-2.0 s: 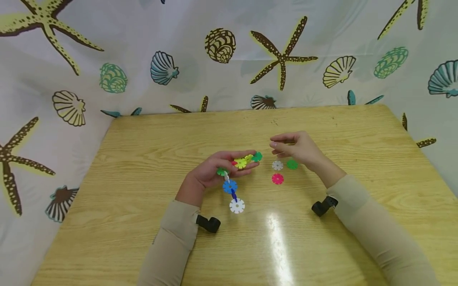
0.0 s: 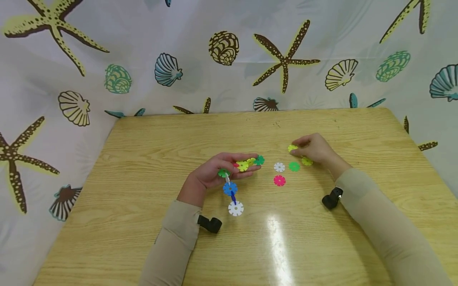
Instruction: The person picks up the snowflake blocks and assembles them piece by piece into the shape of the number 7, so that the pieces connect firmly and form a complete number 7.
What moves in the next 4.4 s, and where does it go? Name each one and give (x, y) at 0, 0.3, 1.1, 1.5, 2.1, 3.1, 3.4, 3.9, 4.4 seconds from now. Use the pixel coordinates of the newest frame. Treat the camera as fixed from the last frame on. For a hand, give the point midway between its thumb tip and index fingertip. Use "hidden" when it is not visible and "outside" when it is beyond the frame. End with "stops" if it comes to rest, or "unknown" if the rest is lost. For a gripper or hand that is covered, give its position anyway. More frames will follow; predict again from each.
yellow snowflake block: (293, 149) (293, 148) (292, 148) (290, 149) (286, 148) (272, 152) (269, 153) (269, 157) (268, 158)
right hand: (273, 147) (274, 147) (274, 147) (273, 146) (270, 146) (258, 149) (256, 151) (256, 154) (255, 155)

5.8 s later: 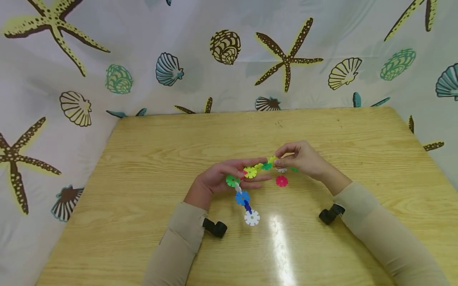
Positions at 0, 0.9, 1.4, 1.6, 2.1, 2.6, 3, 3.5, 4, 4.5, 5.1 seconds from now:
multicolored snowflake block chain: (244, 173) (238, 177) (235, 177) stops
yellow snowflake block: (309, 162) (309, 162) (309, 162) (309, 162) (309, 162) (310, 161) (310, 160) (309, 160) (308, 156) (300, 154) (289, 155)
right hand: (259, 158) (261, 153) (275, 151) (278, 152) (286, 156) (289, 158) (290, 159) (291, 157) (289, 154) (282, 151) (273, 151)

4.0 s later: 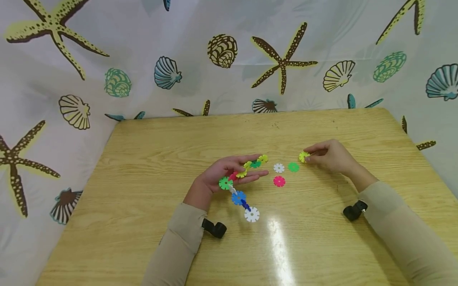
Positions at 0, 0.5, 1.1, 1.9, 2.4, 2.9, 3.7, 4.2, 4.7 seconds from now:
yellow snowflake block: (304, 156) (296, 154) (286, 155) (274, 157) (272, 158) (271, 160) (270, 156) stops
right hand: (286, 154) (279, 152) (270, 152) (260, 154) (259, 154) (257, 154) (255, 150) (254, 147) (253, 147)

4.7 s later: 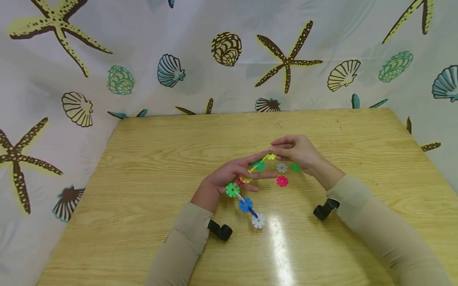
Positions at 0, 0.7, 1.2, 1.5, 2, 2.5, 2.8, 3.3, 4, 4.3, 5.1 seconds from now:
green snowflake block: (296, 168) (296, 168) (296, 168) (296, 168) (296, 168) (296, 166) (297, 166) (297, 167) (294, 166) (291, 164) (280, 150)
right hand: (256, 146) (259, 147) (265, 151) (269, 153) (274, 156) (275, 161) (277, 162) (277, 164) (275, 161) (274, 158) (265, 146)

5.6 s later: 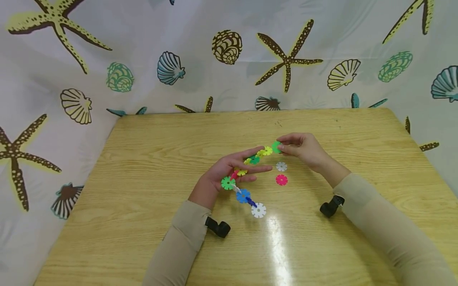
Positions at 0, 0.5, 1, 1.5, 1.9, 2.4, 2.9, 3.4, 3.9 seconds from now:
yellow snowflake block: (261, 153) (262, 155) (261, 156) (260, 158) (259, 157) (258, 158) (256, 158) (251, 154) (251, 153)
yellow snowflake block: (268, 151) (270, 154) (270, 156) (269, 155) (267, 154) (264, 155) (263, 155) (258, 151) (258, 151)
green snowflake block: (276, 148) (276, 150) (274, 151) (272, 151) (270, 149) (268, 150) (266, 150) (261, 146) (261, 146)
right hand: (262, 144) (262, 146) (260, 148) (258, 146) (256, 146) (253, 147) (254, 147) (263, 151) (264, 159)

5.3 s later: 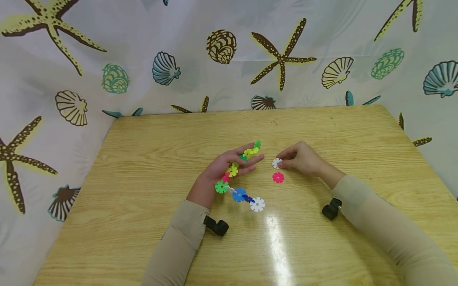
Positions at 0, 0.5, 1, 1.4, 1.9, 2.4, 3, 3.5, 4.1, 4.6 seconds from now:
multicolored snowflake block chain: (226, 177) (226, 177) (227, 178) (226, 178) (226, 178) (226, 180) (226, 181) (225, 183) stops
white snowflake block: (277, 163) (275, 160) (274, 152) (271, 148) (267, 145) (268, 146) (267, 147) (266, 148) (263, 149) (259, 144)
right hand: (261, 160) (259, 155) (259, 149) (257, 145) (254, 142) (254, 142) (252, 143) (251, 143) (248, 143) (252, 141)

